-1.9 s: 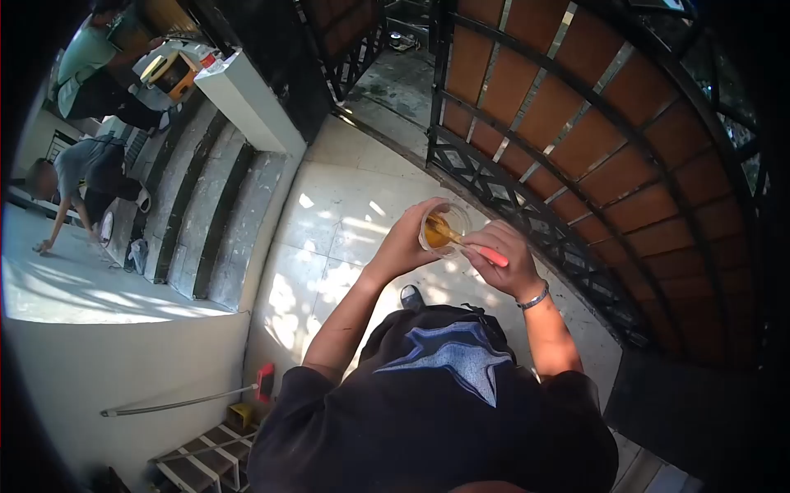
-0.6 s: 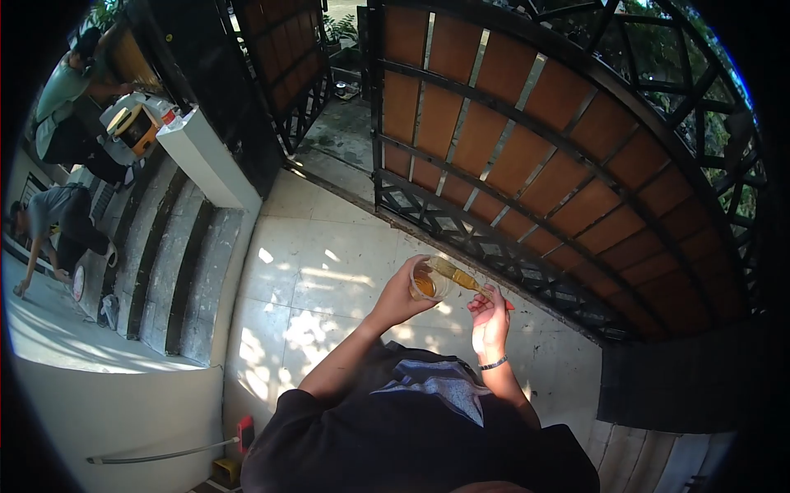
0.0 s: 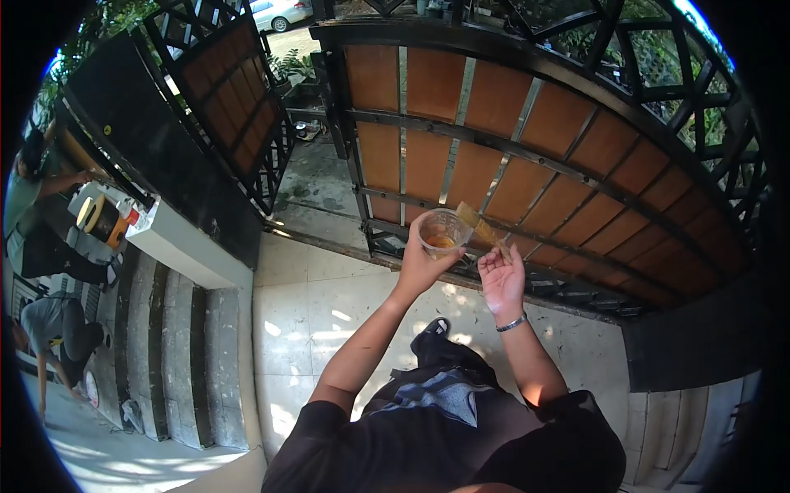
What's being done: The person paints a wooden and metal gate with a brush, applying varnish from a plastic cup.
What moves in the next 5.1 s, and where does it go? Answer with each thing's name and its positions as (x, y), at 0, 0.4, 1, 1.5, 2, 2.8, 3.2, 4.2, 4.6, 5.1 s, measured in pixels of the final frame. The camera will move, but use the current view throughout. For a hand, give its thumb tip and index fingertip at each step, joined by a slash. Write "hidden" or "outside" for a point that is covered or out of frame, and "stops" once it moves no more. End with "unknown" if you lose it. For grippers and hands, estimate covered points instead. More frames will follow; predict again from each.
clear plastic cup of varnish: (443, 233) (450, 107) (424, 148) (410, 153) (415, 157) stops
paintbrush with red-tipped handle: (489, 234) (510, 103) (487, 101) (508, 93) (496, 125) (501, 116) (491, 125) (534, 108) (527, 128) (505, 133)
left hand: (462, 251)/(434, 213) (469, 121)/(443, 95) (436, 162)/(422, 135) (424, 166)/(407, 142) (428, 170)/(413, 143) (429, 172)/(414, 145) (427, 178)/(411, 150) (431, 175)/(417, 148) stops
right hand: (516, 246)/(501, 242) (529, 114)/(519, 108) (486, 115)/(490, 103) (502, 104)/(506, 91) (496, 133)/(500, 126) (499, 127)/(503, 116) (490, 140)/(493, 129) (531, 121)/(536, 110) (524, 137)/(528, 129) (503, 144)/(507, 130)

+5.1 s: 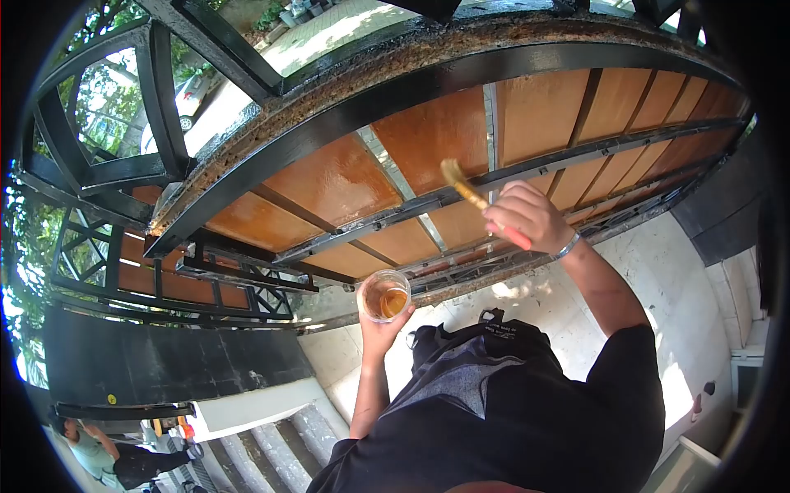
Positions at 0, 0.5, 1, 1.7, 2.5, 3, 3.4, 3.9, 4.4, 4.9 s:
clear plastic cup of varnish: (386, 297) (381, 314) (384, 321) (388, 326) (408, 297) (413, 303) (409, 332) (429, 442) (417, 444) (378, 352)
paintbrush with red-tipped handle: (484, 207) (529, 151) (536, 147) (546, 125) (545, 146) (548, 130) (538, 165) (529, 148) (446, 188) (504, 152)
left hand: (415, 307)/(376, 276) (409, 323)/(369, 293) (412, 331)/(372, 301) (415, 335)/(376, 307) (436, 313)/(399, 278) (441, 315)/(401, 283) (438, 341)/(397, 313) (458, 437)/(410, 430) (446, 437)/(396, 432) (408, 356)/(361, 337)
right hand: (490, 223)/(486, 206) (523, 164)/(532, 154) (530, 164)/(538, 146) (540, 121)/(541, 116) (544, 156)/(550, 152) (544, 134)/(546, 127) (538, 163)/(536, 162) (537, 150)/(533, 143) (448, 205)/(445, 197) (506, 171)/(506, 155)

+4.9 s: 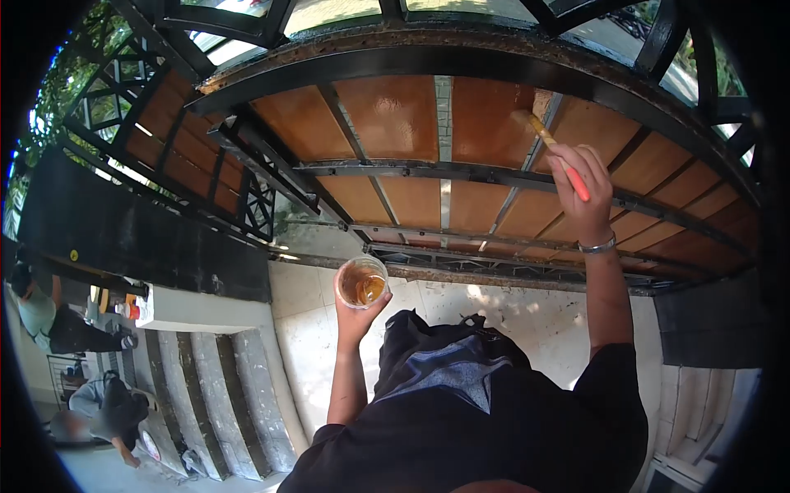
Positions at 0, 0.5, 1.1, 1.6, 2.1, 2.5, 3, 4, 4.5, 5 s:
clear plastic cup of varnish: (363, 282) (345, 217) (324, 217) (315, 220) (312, 226) (310, 231) (293, 246) (299, 358) (406, 314) (492, 258)
paintbrush with red-tipped handle: (552, 148) (471, 176) (422, 145) (407, 133) (426, 129) (436, 165) (437, 178) (501, 153) (527, 197) (537, 181)
left hand: (390, 296)/(353, 263) (355, 241)/(349, 194) (322, 243)/(333, 197) (316, 245)/(322, 200) unknown
right hand: (548, 163)/(553, 150) (473, 190)/(474, 181) (419, 165)/(416, 151) (403, 138)/(401, 128) (419, 131)/(428, 124) (436, 168)/(440, 163) (440, 186)/(441, 180) (492, 160)/(499, 149) (523, 211)/(526, 203) (537, 197)/(540, 188)

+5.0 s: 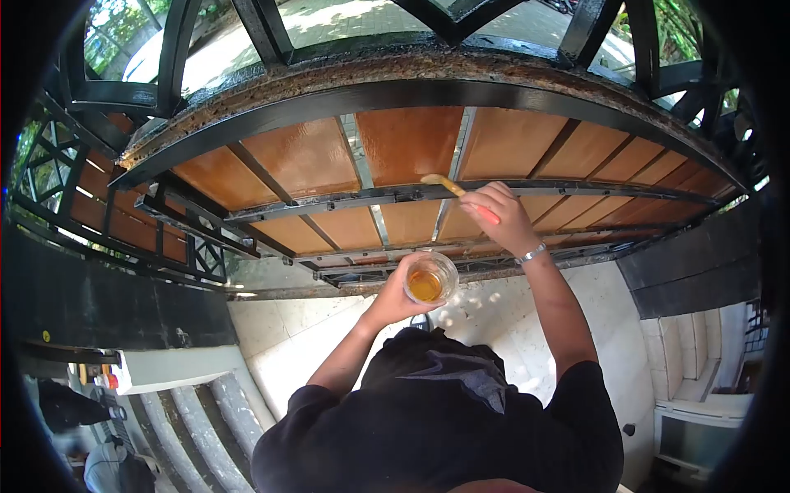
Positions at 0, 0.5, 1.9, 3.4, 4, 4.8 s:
clear plastic cup of varnish: (430, 280) (412, 275) (449, 262) (430, 262) (426, 264) (427, 268)
paintbrush with red-tipped handle: (462, 196) (415, 192) (469, 278) (526, 174) (526, 186) (529, 194)
left hand: (442, 304)/(427, 254) (434, 294)/(400, 252) (450, 283)/(439, 241) (450, 278)/(421, 242) (445, 281)/(417, 243) (447, 285)/(420, 248)
right hand: (465, 212)/(466, 203) (413, 204)/(414, 195) (475, 292)/(471, 280) (519, 194)/(524, 178) (524, 204)/(528, 193) (533, 202)/(536, 196)

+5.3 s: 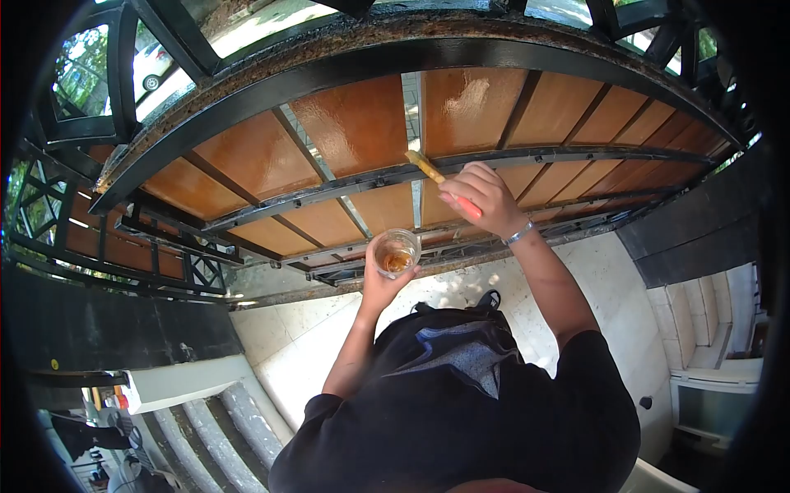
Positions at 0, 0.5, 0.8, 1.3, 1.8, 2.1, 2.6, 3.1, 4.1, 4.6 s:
clear plastic cup of varnish: (395, 253) (383, 254) (391, 245) (383, 249) (385, 244) (400, 242) (428, 233) (419, 243) (422, 248) (402, 252)
paintbrush with red-tipped handle: (443, 184) (532, 135) (482, 179) (493, 145) (551, 131) (529, 170) (541, 151) (566, 133) (523, 137) (554, 149)
left hand: (418, 269)/(386, 233) (405, 269)/(372, 235) (412, 262)/(381, 226) (406, 263)/(372, 228) (409, 257)/(374, 225) (425, 253)/(389, 224) (453, 244)/(417, 215) (448, 253)/(405, 227) (448, 262)/(411, 231) (427, 266)/(393, 232)
right hand: (449, 195)/(452, 185) (530, 146)/(536, 140) (483, 192)/(486, 180) (496, 167)/(500, 157) (546, 148)/(555, 133) (530, 191)/(535, 177) (538, 172)/(547, 156) (561, 151)/(570, 134) (514, 155)/(526, 141) (540, 148)/(546, 137)

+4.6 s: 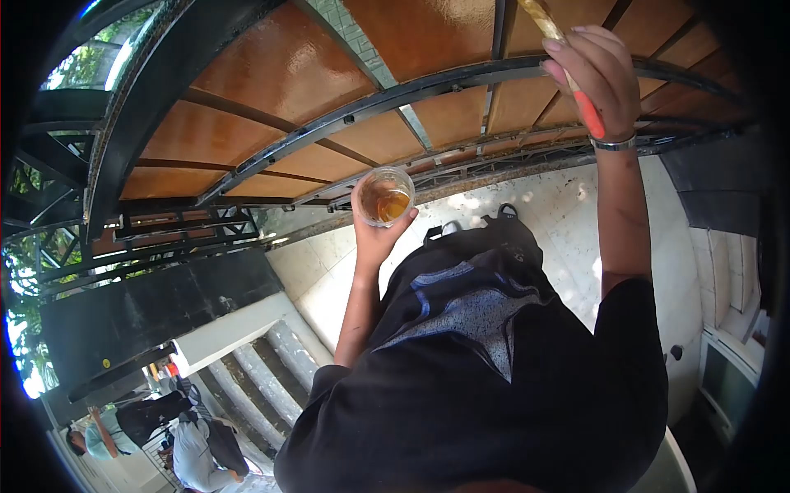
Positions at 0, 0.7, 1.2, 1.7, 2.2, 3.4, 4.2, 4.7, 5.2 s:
clear plastic cup of varnish: (385, 197) (370, 200) (357, 220) (363, 215) (367, 212) (445, 215) (440, 274) (403, 385) (405, 416)
paintbrush with red-tipped handle: (563, 59) (461, 67) (426, 86) (497, 52) (525, 34) (582, 29) (521, 122) (404, 290) (412, 337)
left hand: (416, 211)/(373, 175) (399, 216)/(358, 176) (384, 232)/(344, 198) (390, 229)/(352, 194) (396, 227)/(358, 190) (478, 227)/(428, 195) (473, 276)/(417, 256) (432, 383)/(380, 379) (431, 411)/(385, 412)
right hand: (541, 57)/(544, 41) (467, 94)/(460, 75) (440, 109)/(432, 93) (489, 62)/(479, 38) (526, 61)/(521, 34) (575, 44)/(588, 31) (531, 128)/(521, 111) (424, 286)/(407, 281) (419, 337)/(411, 333)

